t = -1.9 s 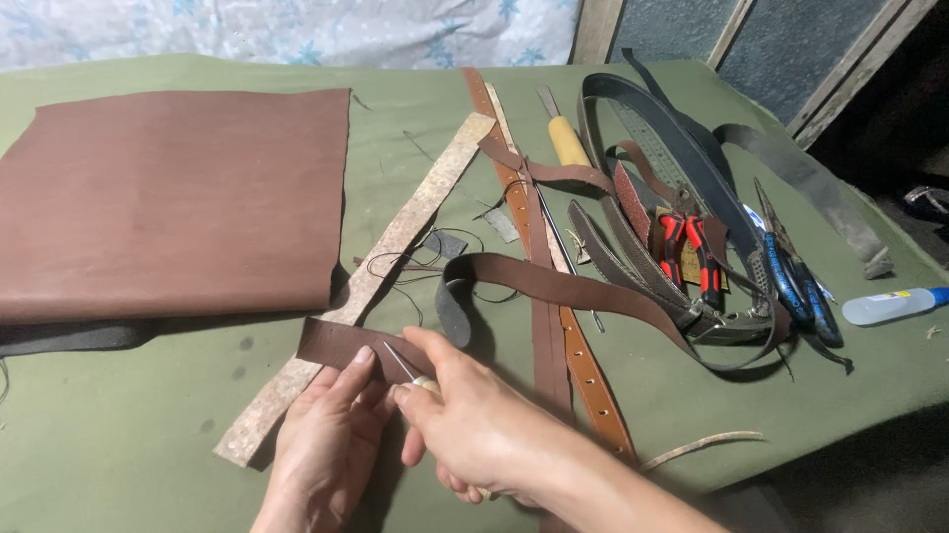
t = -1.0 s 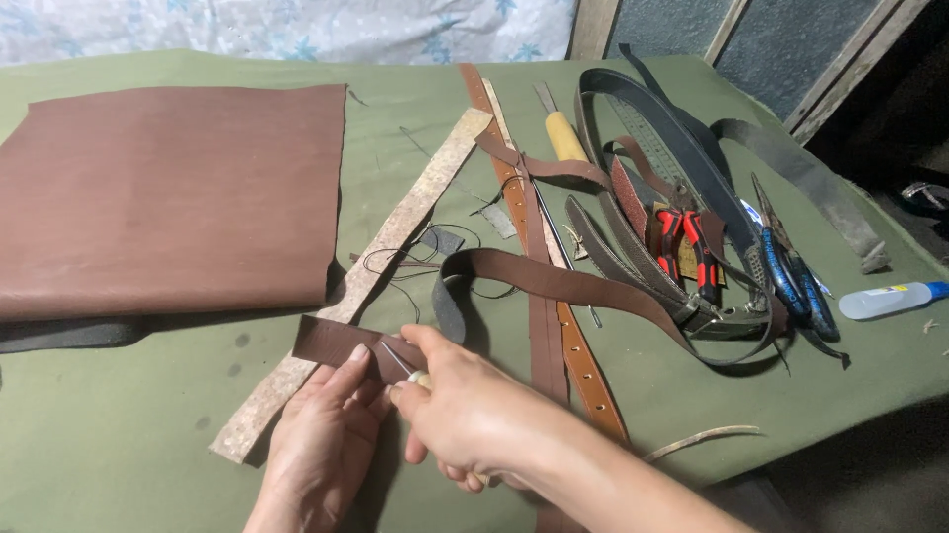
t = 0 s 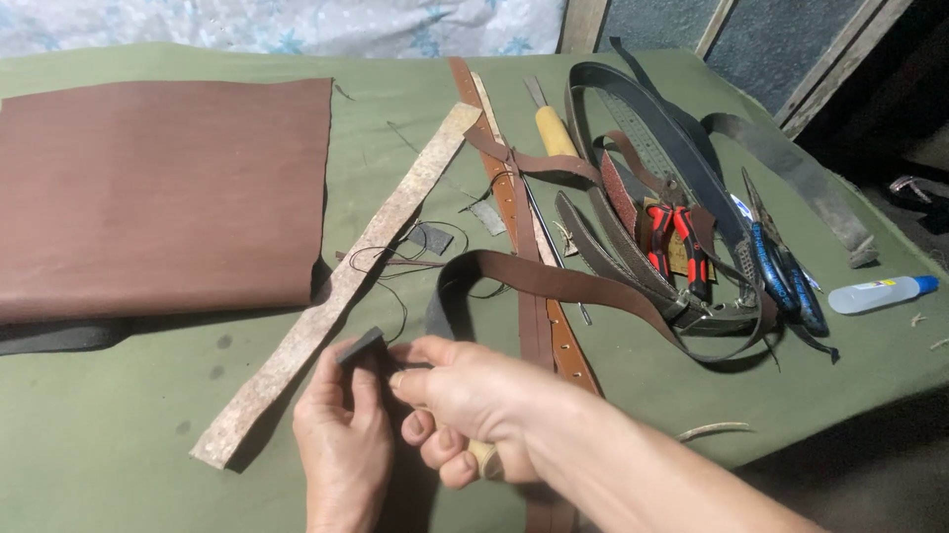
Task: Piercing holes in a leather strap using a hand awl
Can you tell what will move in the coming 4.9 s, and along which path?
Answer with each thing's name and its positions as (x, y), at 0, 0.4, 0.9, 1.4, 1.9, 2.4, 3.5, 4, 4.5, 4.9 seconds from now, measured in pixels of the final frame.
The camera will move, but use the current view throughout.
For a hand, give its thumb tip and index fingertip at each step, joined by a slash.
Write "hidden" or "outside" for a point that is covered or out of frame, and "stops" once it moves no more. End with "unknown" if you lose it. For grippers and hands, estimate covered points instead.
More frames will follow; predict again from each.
wooden-handled hand awl: (482, 456) (447, 473) (431, 438) (416, 404) (398, 401) (384, 418) (389, 381) (395, 387) (393, 388) (383, 383)
left hand: (365, 362)/(378, 348) (366, 376)/(383, 355) (384, 387)/(382, 354) (377, 359)/(374, 351) (369, 380)/(367, 371) (356, 386)/(360, 369) (366, 341)/(372, 316) (368, 348)/(378, 320) (367, 353)/(386, 336) (363, 372)/(378, 337)
right hand: (400, 381)/(382, 369) (389, 390)/(381, 373) (406, 384)/(395, 360) (391, 409)/(380, 366) (378, 398)/(375, 365) (368, 417)/(362, 389) (385, 395)/(367, 347) (391, 407)/(377, 353) (393, 412)/(376, 355) (373, 369)/(371, 353)

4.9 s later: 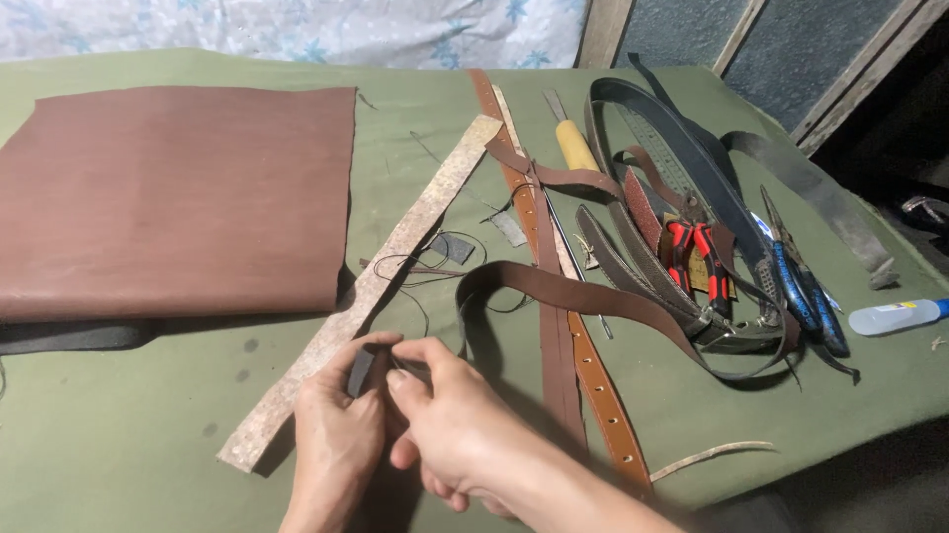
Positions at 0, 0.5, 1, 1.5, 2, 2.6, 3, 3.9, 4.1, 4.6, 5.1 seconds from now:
wooden-handled hand awl: (407, 389) (395, 381) (383, 374) (383, 376) (429, 380) hidden hidden (422, 402) (433, 387) (412, 405) (417, 383)
long brown leather strap with dark backing: (552, 287) (559, 288) (547, 287) (551, 287) (550, 285) (548, 286) (547, 285) (573, 284) (564, 280) (572, 286) (557, 283)
left hand: (386, 377)/(401, 342) (385, 393)/(386, 355) (370, 362)/(372, 331) (357, 360)/(353, 333) (387, 338)/(385, 327) (395, 346)/(392, 340) (399, 360)/(398, 356) (384, 355)/(389, 353) (392, 363)/(394, 336) (381, 379)/(390, 374) (383, 373)/(401, 351)
right hand: (399, 375)/(395, 358) (388, 373)/(372, 358) (388, 379)/(385, 354) (381, 381)/(373, 350) (413, 383)/(400, 341) (428, 390)/(407, 343) (417, 392)/(406, 350) (413, 370)/(400, 345) (424, 358)/(403, 342) (407, 366)/(392, 352) (396, 381)/(390, 350)

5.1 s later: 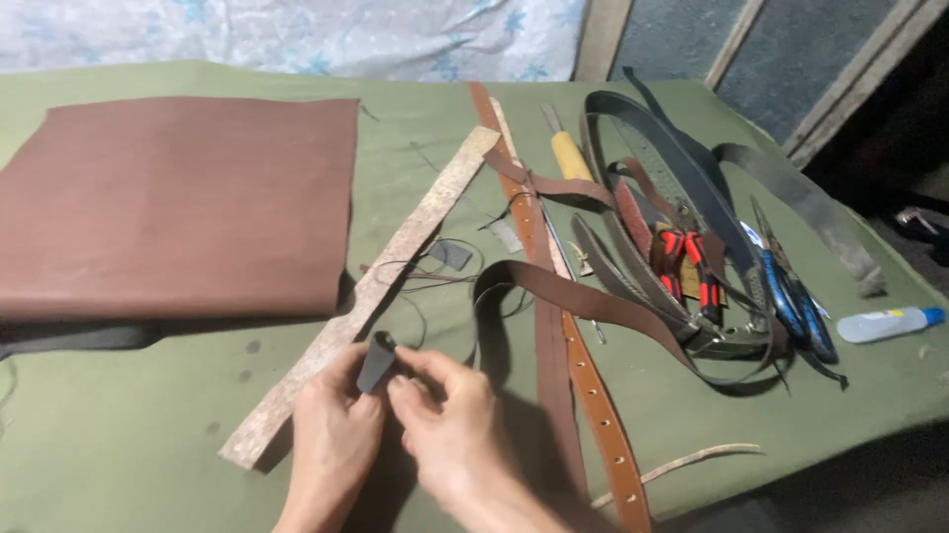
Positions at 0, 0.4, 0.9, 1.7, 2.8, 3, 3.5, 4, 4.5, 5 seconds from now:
wooden-handled hand awl: (415, 385) (411, 389) (405, 367) (389, 368) (411, 368) (420, 368) (428, 360) (425, 381) (418, 379) (414, 377)
long brown leather strap with dark backing: (552, 289) (551, 289) (546, 283) (542, 282) (541, 279) stops
left hand: (382, 376)/(400, 355) (380, 360)/(390, 394) (383, 375)/(401, 360) (384, 384)/(387, 393) (375, 343)/(384, 392) (374, 350)/(373, 325) (390, 330)/(386, 322) (395, 358)/(390, 365) (385, 365)/(382, 371) (386, 360)/(389, 369)
right hand: (395, 383)/(390, 354) (396, 399)/(388, 354) (405, 363)/(422, 326) (387, 371)/(397, 332) (411, 368)/(410, 401) (416, 373)/(419, 380) (420, 374)/(446, 372) (414, 391)/(435, 426) (409, 396)/(437, 394) (404, 377)/(407, 413)

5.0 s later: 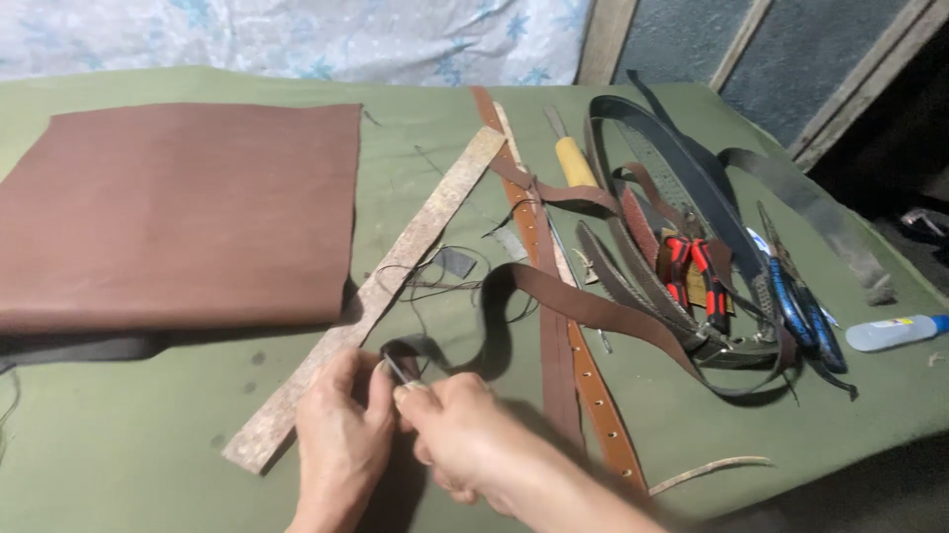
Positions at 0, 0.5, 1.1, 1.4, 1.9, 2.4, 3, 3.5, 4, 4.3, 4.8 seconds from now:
wooden-handled hand awl: (414, 388) (420, 396) (416, 397) (414, 398) (411, 399) (416, 406) (411, 383) (383, 417) (438, 350) (448, 361) (435, 392)
long brown leather strap with dark backing: (540, 284) (540, 282) (547, 291) (545, 291) (543, 289) (545, 291) (541, 290) (540, 289) (523, 274) (524, 277) (516, 272)
left hand: (385, 369)/(388, 378) (388, 363)/(401, 333) (379, 350)/(412, 345) (382, 351)/(415, 340) (394, 347)/(427, 336) (380, 337)/(384, 298) (388, 353)/(394, 343) (383, 332)/(387, 335) (357, 355)/(376, 338) (358, 366)/(387, 340) (346, 359)/(378, 318)
right hand: (403, 388)/(406, 425) (425, 422)/(440, 413) (411, 430)/(412, 407) (408, 411)/(407, 408) (407, 424)/(429, 427) (406, 418)/(415, 441) (403, 380)/(395, 414) (359, 394)/(424, 472) (424, 373)/(423, 322) (438, 380)/(433, 329) (426, 413)/(405, 364)

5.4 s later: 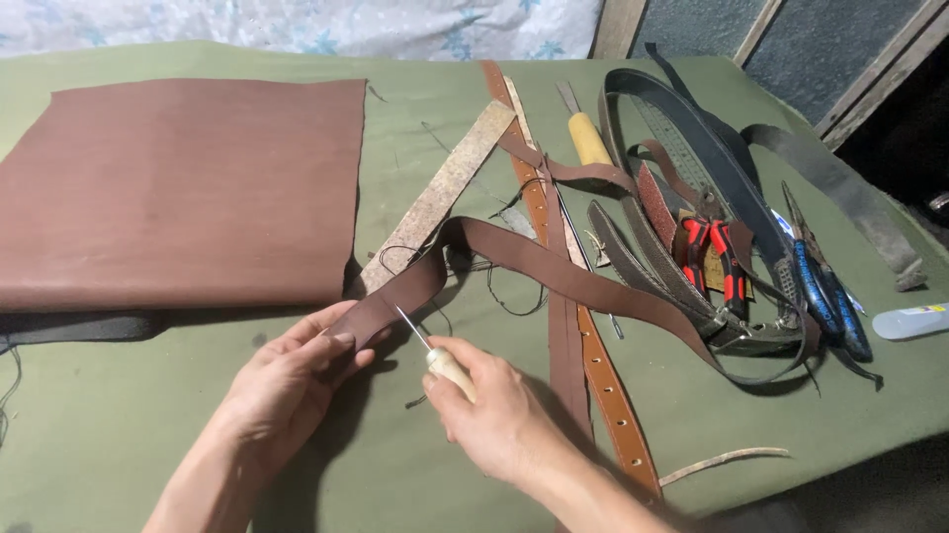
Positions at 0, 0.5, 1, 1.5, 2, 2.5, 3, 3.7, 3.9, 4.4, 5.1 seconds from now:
wooden-handled hand awl: (443, 364) (437, 376) (425, 370) (403, 347) (408, 347) (429, 363) (432, 379) (400, 336) (395, 329) (391, 317) (393, 326)
left hand: (349, 337)/(359, 307) (353, 340)/(360, 310) (355, 339)/(358, 314) (359, 338)/(368, 318) (352, 348)/(375, 313) (370, 338)/(370, 300) (374, 364)/(372, 314) (376, 343)/(389, 314) (375, 344)/(382, 320) (381, 345)/(388, 324) (372, 350)/(385, 323)
right hand: (435, 378)/(423, 349) (423, 395)/(412, 360) (418, 378)/(414, 376) (405, 356)/(420, 366) (413, 351)/(424, 372) (429, 372)/(431, 367) (428, 390)/(436, 401) (390, 373)/(395, 371) (385, 361)/(385, 351) (385, 340)/(411, 361) (379, 351)/(403, 352)

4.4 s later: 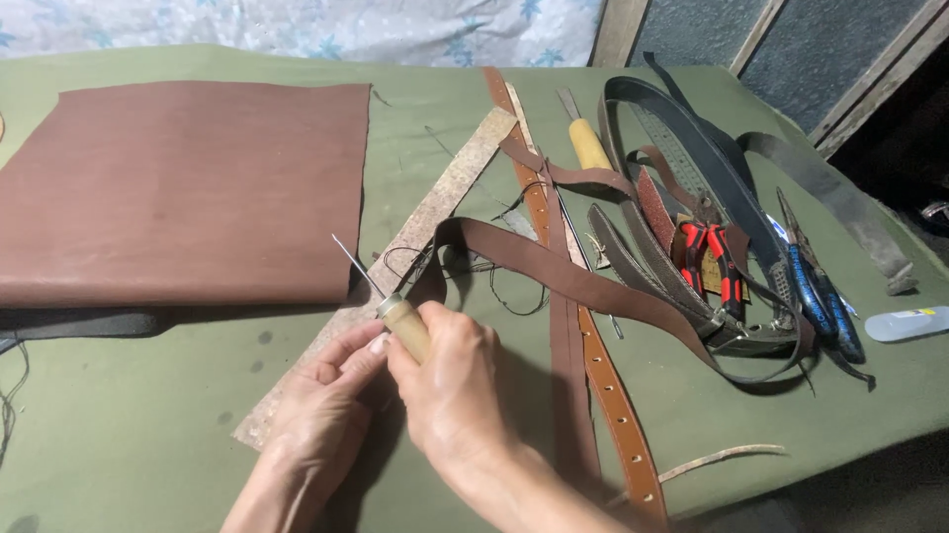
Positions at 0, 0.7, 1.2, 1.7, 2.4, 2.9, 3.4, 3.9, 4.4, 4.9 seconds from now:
wooden-handled hand awl: (399, 315) (401, 324) (435, 299) (448, 321) (452, 305) (450, 256) (436, 275) (449, 281) (449, 286) (413, 334)
long brown leather strap with dark backing: (519, 253) (523, 255) (527, 258) (526, 257) (527, 257) (535, 256) (527, 268) (526, 267) (532, 261) (536, 265)
left hand: (388, 343)/(395, 323) (380, 348)/(391, 322) (387, 346)/(399, 322) (373, 339)/(383, 337) (376, 356)/(378, 310) (293, 287)/(292, 265) (339, 324)/(349, 312) (333, 324)/(344, 321) (370, 333)/(372, 338) (362, 330)/(338, 348)
right hand: (393, 338)/(418, 359) (387, 348)/(411, 350) (432, 323)/(419, 275) (433, 342)/(444, 349) (442, 328)/(435, 291) (430, 278)/(441, 284) (420, 298)/(424, 304) (432, 303)/(437, 312) (437, 314)/(448, 298) (412, 357)/(411, 317)

